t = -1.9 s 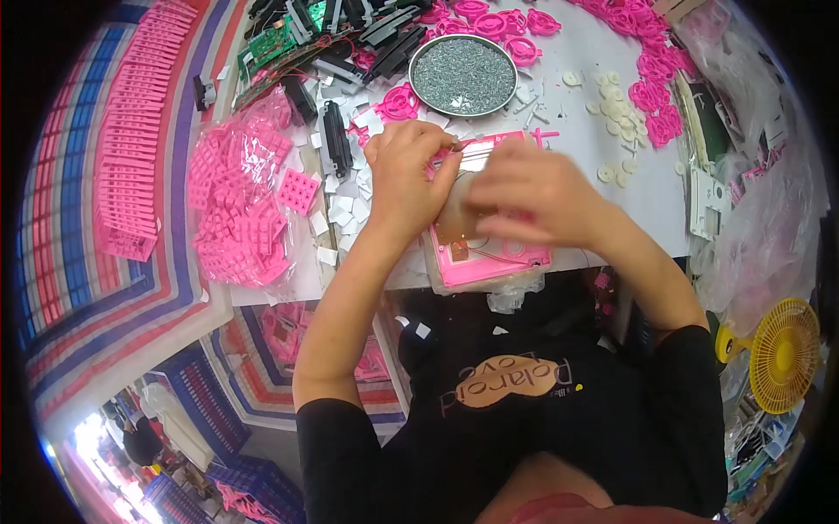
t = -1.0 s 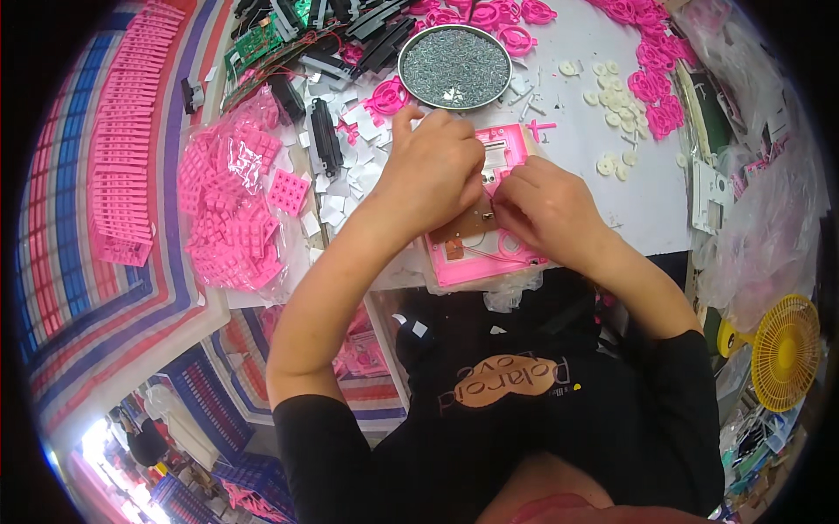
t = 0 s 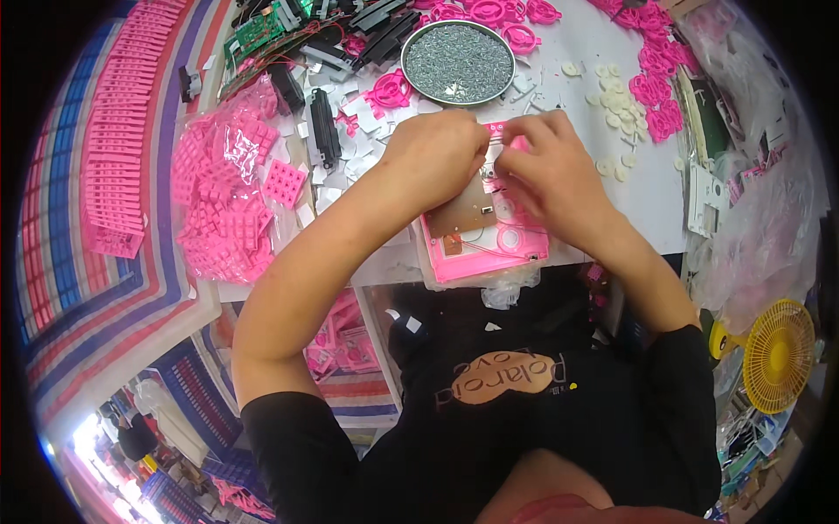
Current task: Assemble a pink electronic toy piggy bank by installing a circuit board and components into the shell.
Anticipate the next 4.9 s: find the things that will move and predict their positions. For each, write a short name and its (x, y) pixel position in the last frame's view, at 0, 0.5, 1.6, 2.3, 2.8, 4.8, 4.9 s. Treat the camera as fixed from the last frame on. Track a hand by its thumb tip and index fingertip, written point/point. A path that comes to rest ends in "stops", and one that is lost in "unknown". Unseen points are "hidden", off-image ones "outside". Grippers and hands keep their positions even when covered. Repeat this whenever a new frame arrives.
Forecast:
left hand: (478, 157)/(469, 151) (470, 154)/(470, 145) (319, 90)/(308, 95) (423, 198)/(422, 186) (402, 157)/(399, 137) (432, 177)/(428, 171) (434, 179)/(430, 172)
right hand: (506, 178)/(502, 161) (502, 173)/(502, 165) (502, 190)/(494, 172) (491, 171)/(486, 155) (444, 143)/(446, 130) (502, 169)/(521, 146) (502, 172)/(517, 141)

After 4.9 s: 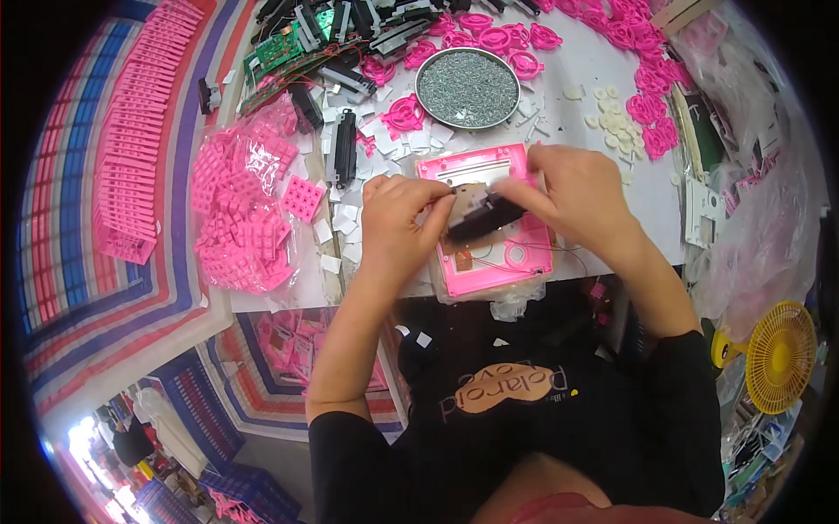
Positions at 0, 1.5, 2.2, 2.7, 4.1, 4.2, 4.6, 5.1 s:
black and gray roller mechanism: (484, 216) (476, 220) (477, 220) (470, 223) (494, 213) (494, 213) (494, 213) (510, 209)
gray electric screwdriver: (546, 14) (546, 14) (546, 14) (546, 14) (631, 21) (620, 23) (595, 23) (703, 207)
left hand: (449, 197)/(445, 191) (472, 197)/(461, 190) (468, 204)/(464, 195) (469, 204)/(462, 201) (479, 85)/(468, 83) (479, 84)/(468, 84) (483, 86)/(466, 82) (494, 228)/(494, 215)
right hand: (512, 192)/(526, 163) (512, 235)/(495, 208) (513, 231)/(490, 202) (516, 236)/(500, 215) outside outside (544, 31)/outside (635, 248)/(608, 163)

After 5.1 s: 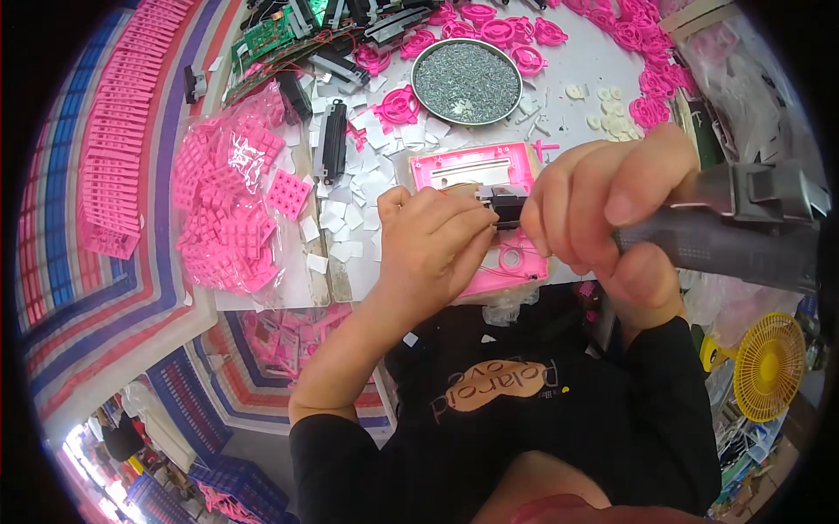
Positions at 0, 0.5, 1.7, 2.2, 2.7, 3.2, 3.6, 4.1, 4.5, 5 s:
black and gray roller mechanism: (501, 210) (487, 213) (500, 220) (496, 220) (496, 216) (470, 172) (463, 166) (465, 165) (472, 156) (472, 156)
gray electric screwdriver: (714, 236) (690, 202) (635, 283) (623, 285) (666, 45) (666, 45) (666, 45) (666, 45) (630, 26) (711, 143)
left hand: (486, 232)/(487, 220) (468, 236)/(459, 196) (481, 253)/(473, 211) (478, 248)/(474, 214) (472, 250)/(470, 210) (468, 230)/(439, 176) (468, 224)/(450, 170) (450, 92)/(444, 91) (468, 77)/(453, 80) (487, 203)/(488, 194)
right hand: (649, 289)/(625, 188) (571, 226)/(570, 155) (520, 283)/(526, 238) (478, 275)/(490, 233) (518, 238)/(492, 132) (488, 159)/(495, 142) (499, 179)/(492, 157) (497, 179)/(489, 153) (601, 22)/outside (627, 157)/(609, 85)

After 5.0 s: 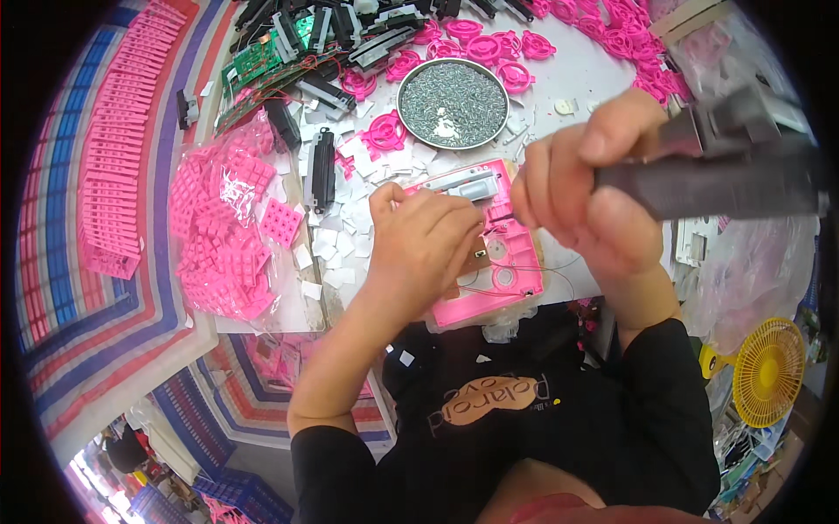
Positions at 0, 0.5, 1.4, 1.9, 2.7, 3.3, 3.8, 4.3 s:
pink plastic shell panel: (488, 244) (488, 244) (452, 264) hidden hidden hidden hidden hidden
brown circuit board with wires: (472, 259) (472, 259) (415, 290) hidden hidden hidden hidden hidden
black and gray roller mechanism: (460, 187) (469, 186) (392, 247) hidden hidden hidden hidden hidden
gray electric screwdriver: (701, 177) (685, 160) outside stops
pink round knob: hidden hidden hidden (591, 69) (494, 252) (485, 252) (500, 252) (500, 252)
pink plastic shell panel: (111, 263) (111, 263) (111, 263) (111, 263) (111, 263) (91, 275) (116, 199) (328, 217)
left hand: (476, 230)/(476, 221) (476, 211)/(466, 189) (377, 270)/(366, 243) (352, 365)/(339, 338) (309, 189)/(283, 139) (135, 251)/(132, 256) (118, 267)/(104, 250) (258, 283)/(208, 232)
right hand: (607, 200)/(591, 119) (547, 164)/(554, 117) (581, 32)/(579, 7) (594, 65)/(595, 60) (510, 224)/(508, 216) (500, 237)/(505, 227) (690, 131)/(689, 123) (756, 140)/(763, 126)

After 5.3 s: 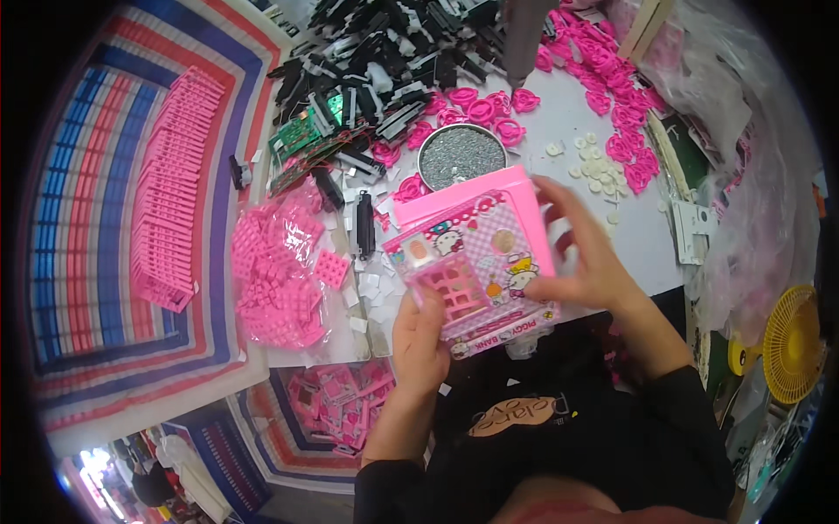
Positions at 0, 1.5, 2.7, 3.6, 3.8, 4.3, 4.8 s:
pink plastic shell panel: (475, 259) (458, 285) (434, 244) (443, 239) (447, 242) (430, 239) (443, 214)
printed cartoon faceplate card: (472, 275) (455, 301) (437, 260) (431, 256) (434, 259) (426, 256) (443, 228)
left hand: (425, 292)/(441, 292) (468, 323)/(387, 271) (380, 275)/(395, 266) (475, 299)/(373, 243) (477, 297)/(382, 240) (392, 259)/(358, 238) (361, 255)/(386, 240)
right hand: (528, 277)/(535, 206) (490, 350)/(465, 266) (512, 320)/(485, 261) (496, 328)/(482, 270) (496, 327)/(485, 269) (502, 298)/(484, 264) (516, 270)/(502, 239)

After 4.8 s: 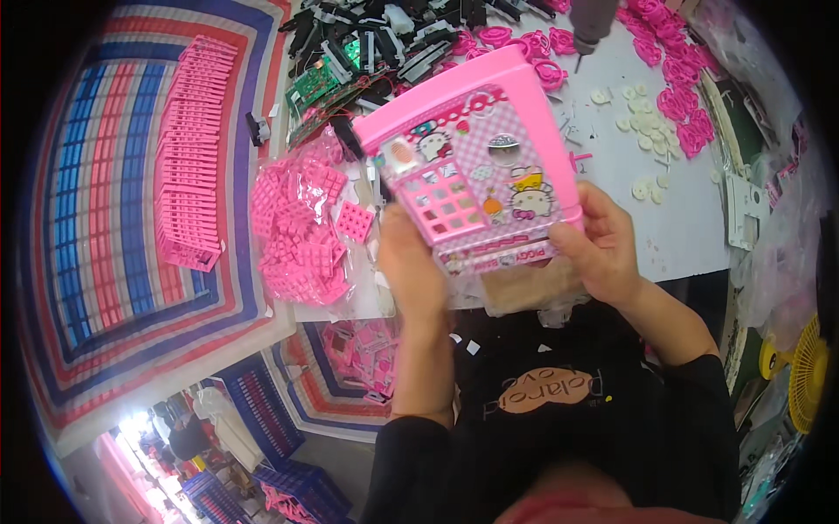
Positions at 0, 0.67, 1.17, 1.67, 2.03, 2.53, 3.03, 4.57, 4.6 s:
gray electric screwdriver: (593, 20) (593, 20) (593, 20) (593, 20) (593, 20) hidden hidden (650, 203) (653, 200)
pink plastic shell panel: (472, 164) (519, 222) (521, 230) (523, 231) (523, 227) (526, 228) (525, 234) (522, 220) (523, 221)
small white plastic disc: (600, 97) (600, 97) (600, 97) (602, 89) (555, 240) hidden hidden hidden hidden
left hand: (378, 211)/(408, 192) (458, 238)/(481, 217) (524, 266)/(540, 239) (525, 271)/(542, 242) (526, 282)/(534, 258) (529, 284)/(536, 263) (501, 114)/(495, 106) (554, 253)/(549, 238) (555, 253)/(548, 236)
right hand: (552, 233)/(538, 196) (571, 252)/(556, 193) (580, 228)/(560, 187) (604, 86)/(603, 76) (565, 232)/(569, 222) (554, 226)/(562, 220) (559, 233)/(561, 224) (578, 256)/(577, 194) (579, 253)/(580, 194)

